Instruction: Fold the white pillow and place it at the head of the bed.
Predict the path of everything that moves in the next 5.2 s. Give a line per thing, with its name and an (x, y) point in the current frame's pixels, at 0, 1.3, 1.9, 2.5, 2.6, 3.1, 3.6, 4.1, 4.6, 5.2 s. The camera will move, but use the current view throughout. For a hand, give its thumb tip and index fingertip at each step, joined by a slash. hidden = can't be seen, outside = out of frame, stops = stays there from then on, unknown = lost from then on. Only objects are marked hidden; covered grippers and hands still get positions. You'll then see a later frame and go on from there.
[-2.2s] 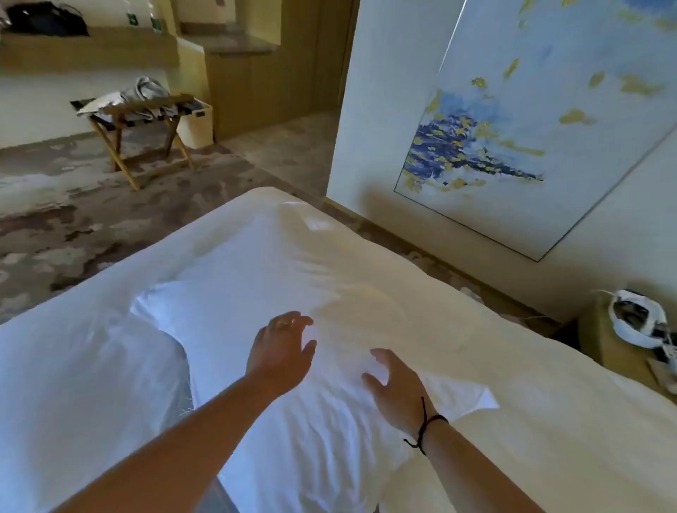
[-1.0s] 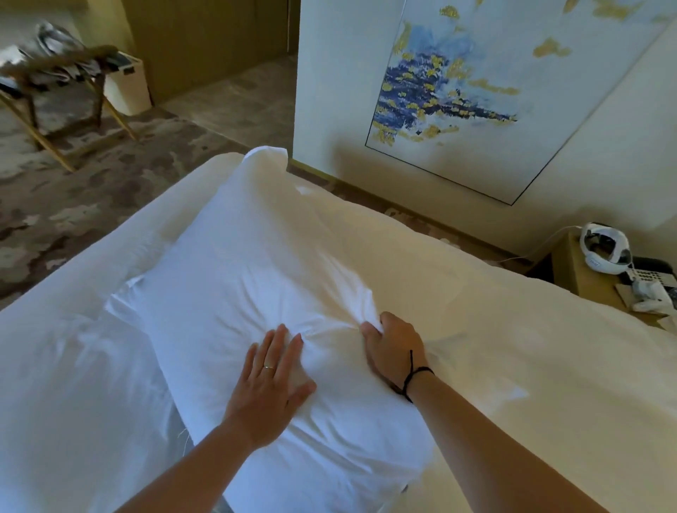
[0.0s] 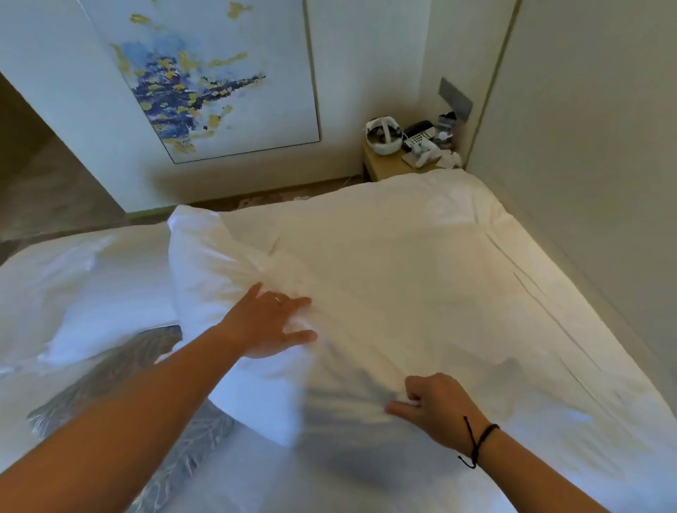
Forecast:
large white pillow: (333, 365) (337, 377) (350, 356) (557, 259) (577, 258) (597, 277) (589, 278) (554, 269) stops
left hand: (313, 331)/(308, 295) (300, 372)/(308, 335) (315, 288)/(319, 282) (553, 142)/(550, 135) (591, 172)/(576, 139) (608, 291)/(579, 260) (524, 303)/(515, 288) (414, 341)/(410, 326) (256, 406)/(257, 394) (141, 434)/(145, 425)
right hand: (387, 407)/(426, 403) (379, 391)/(385, 397) (425, 334)/(433, 352) outside outside outside outside (464, 351)/(471, 317) (328, 377)/(325, 361) (234, 378)/(229, 363)

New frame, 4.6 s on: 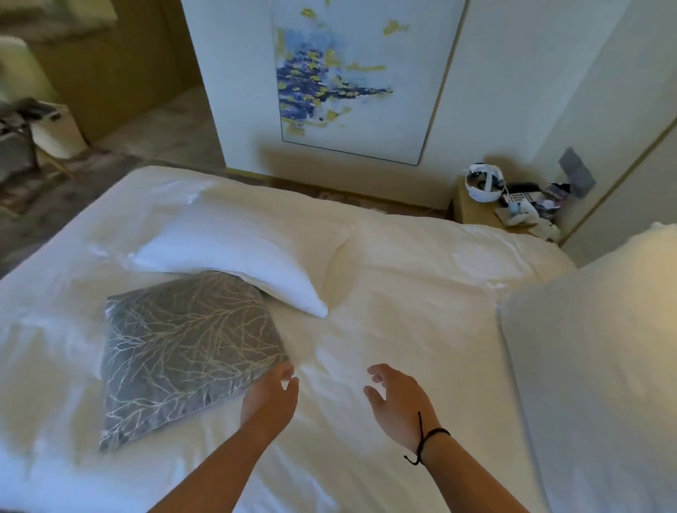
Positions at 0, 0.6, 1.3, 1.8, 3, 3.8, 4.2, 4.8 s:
smaller white pillow: (254, 245) (254, 245) (254, 245) (248, 244) (350, 315) (358, 326) (351, 325) (342, 336)
left hand: (294, 377)/(298, 368) (197, 353)/(202, 347) (225, 312)/(215, 301) (232, 316)/(222, 302) (367, 350)/(376, 313) (394, 365)/(396, 355) (404, 364)/(401, 338) (397, 345)/(399, 353)
right hand: (368, 385)/(369, 369) (282, 344)/(282, 330) (280, 296)/(283, 269) (303, 283)/(283, 268) (438, 397)/(446, 383) (473, 407)/(465, 405) (468, 409)/(471, 387) (457, 412)/(464, 383)

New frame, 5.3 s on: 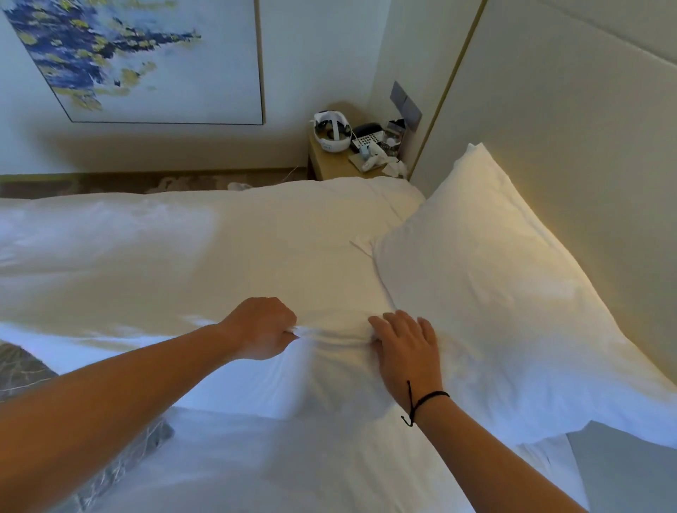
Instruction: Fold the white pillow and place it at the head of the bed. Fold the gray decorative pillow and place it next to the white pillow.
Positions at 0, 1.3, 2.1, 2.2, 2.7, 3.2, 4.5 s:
smaller white pillow: (222, 328) (384, 280) (393, 326) (394, 329) (387, 302) stops
gray branch-patterned pillow: (58, 439) (58, 439) (58, 439) (58, 439) (58, 439) (58, 439) (110, 376)
left hand: (295, 329)/(277, 333) (434, 312)/(405, 322) (450, 352)/(440, 351) (439, 361)/(427, 353) (214, 503)/(199, 496) outside (187, 428)/(98, 391)
right hand: (383, 340)/(375, 321) (449, 373)/(451, 363) (475, 400)/(481, 388) (466, 392)/(475, 366) (291, 452)/(283, 416) (174, 461)/(177, 439) (156, 384)/(180, 382)

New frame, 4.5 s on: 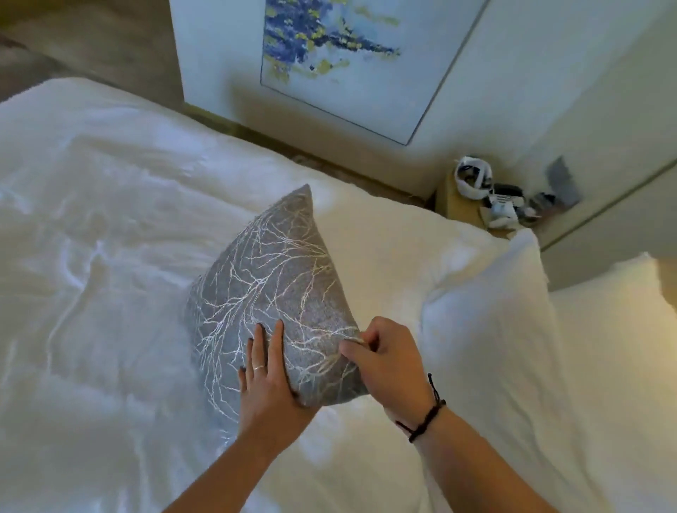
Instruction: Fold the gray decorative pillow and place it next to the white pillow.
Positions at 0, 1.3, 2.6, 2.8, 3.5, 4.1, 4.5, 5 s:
large white pillow: (624, 381) (624, 381) (624, 381) (624, 381) (657, 446) outside outside outside
gray branch-patterned pillow: (275, 312) (536, 397) (660, 331) stops
left hand: (328, 395)/(276, 322) (604, 492)/(547, 412) outside outside outside/(666, 395) outside outside outside
right hand: (342, 345)/(366, 356) outside/(600, 488) outside outside outside outside outside outside

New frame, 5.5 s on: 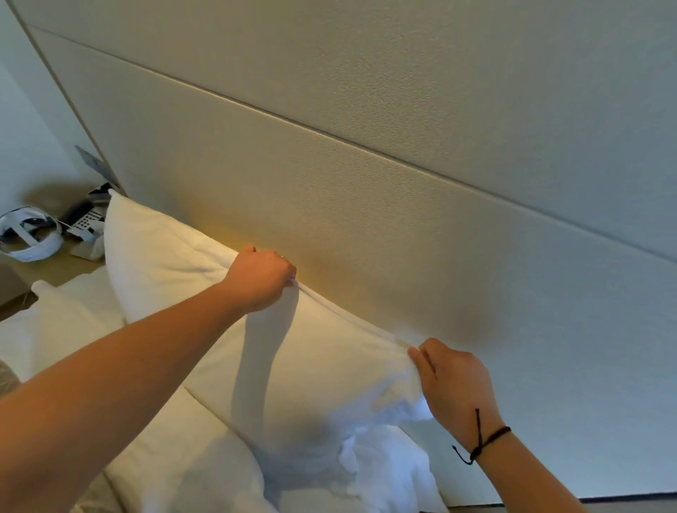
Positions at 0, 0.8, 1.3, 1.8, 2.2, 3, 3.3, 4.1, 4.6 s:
large white pillow: (259, 338) (232, 335) (220, 325) (214, 305) (215, 299) (237, 326) (254, 331) stops
smaller white pillow: (159, 434) (159, 434) (159, 434) (159, 434) (159, 434) (159, 434) (159, 434) (159, 434) (134, 426)
left hand: (290, 275)/(291, 276) (256, 275)/(259, 269) (196, 249)/(198, 240) (158, 191)/(161, 194) (183, 207)/(168, 194) (254, 278)/(256, 260) (267, 291)/(264, 271) (153, 387)/(167, 367) (121, 389)/(136, 379)
right hand: (417, 347)/(430, 370) (263, 298)/(262, 292) (238, 267)/(221, 267) (244, 247)/(235, 252) (264, 273)/(245, 252) (287, 298)/(292, 295) (300, 306)/(306, 286) (265, 340)/(268, 339) (166, 467)/(198, 454)

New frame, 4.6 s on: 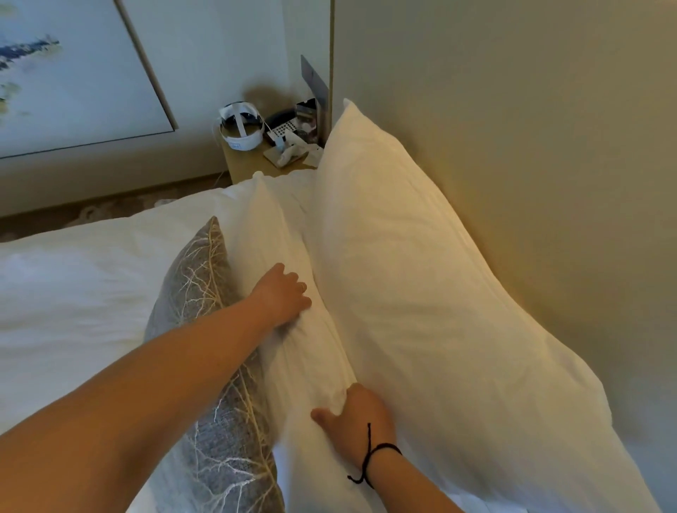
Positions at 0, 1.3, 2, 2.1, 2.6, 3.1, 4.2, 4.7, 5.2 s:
smaller white pillow: (301, 354) (306, 386) (305, 371) (301, 362) (293, 346) (294, 334) (305, 361) (304, 362) (264, 342)
left hand: (289, 303)/(301, 299) (331, 378)/(339, 366) (324, 308)/(325, 311) (324, 308)/(324, 311) (301, 292)/(301, 293) (298, 207)/(305, 207) (321, 312)/(326, 310) (299, 303)/(303, 280) (167, 373)/(156, 358)
right hand: (311, 407)/(339, 412) (358, 481)/(388, 504) (359, 449)/(367, 444) (338, 411)/(350, 394) (336, 335)/(325, 333) (349, 332)/(336, 331) (366, 421)/(360, 415) (373, 416)/(363, 403) (179, 415)/(183, 362)

